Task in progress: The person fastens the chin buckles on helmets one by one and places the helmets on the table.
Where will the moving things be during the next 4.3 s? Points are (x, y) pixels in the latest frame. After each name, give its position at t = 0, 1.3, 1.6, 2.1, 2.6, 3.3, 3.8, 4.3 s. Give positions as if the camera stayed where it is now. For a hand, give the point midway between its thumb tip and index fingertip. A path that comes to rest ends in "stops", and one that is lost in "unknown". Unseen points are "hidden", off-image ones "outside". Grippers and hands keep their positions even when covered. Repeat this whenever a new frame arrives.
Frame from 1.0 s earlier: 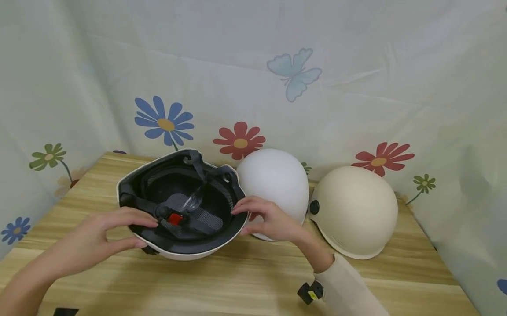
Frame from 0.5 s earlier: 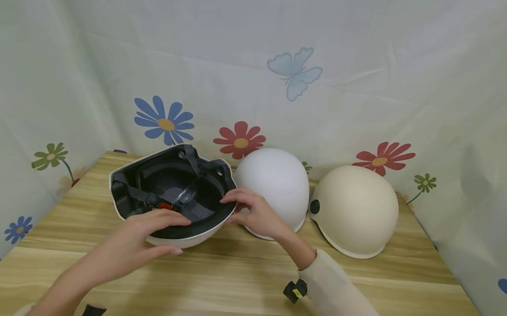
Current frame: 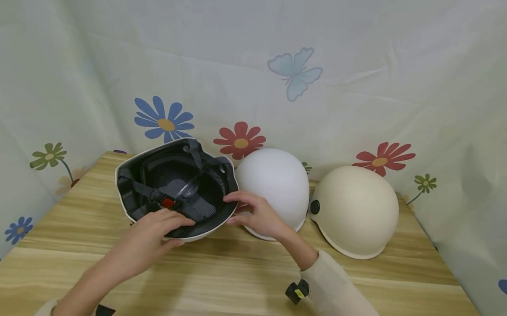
white helmet with vents: (177, 190) (190, 189) (193, 190) (184, 183) (180, 181) (181, 182) (179, 182) (172, 183)
left hand: (187, 232) (170, 195) (166, 186) (152, 177) (142, 175) (131, 171) (134, 178) (128, 184)
right hand: (222, 210) (233, 209) (233, 210) (232, 210) (232, 205) (234, 195) stops

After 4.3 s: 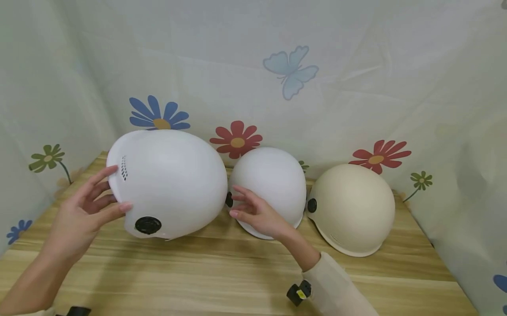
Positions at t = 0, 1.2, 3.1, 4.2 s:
white helmet with vents: (168, 184) (174, 188) (177, 188) (179, 182)
left hand: (124, 186) (133, 191) (139, 190) (142, 184)
right hand: (228, 198) (223, 201) (213, 202) (216, 199)

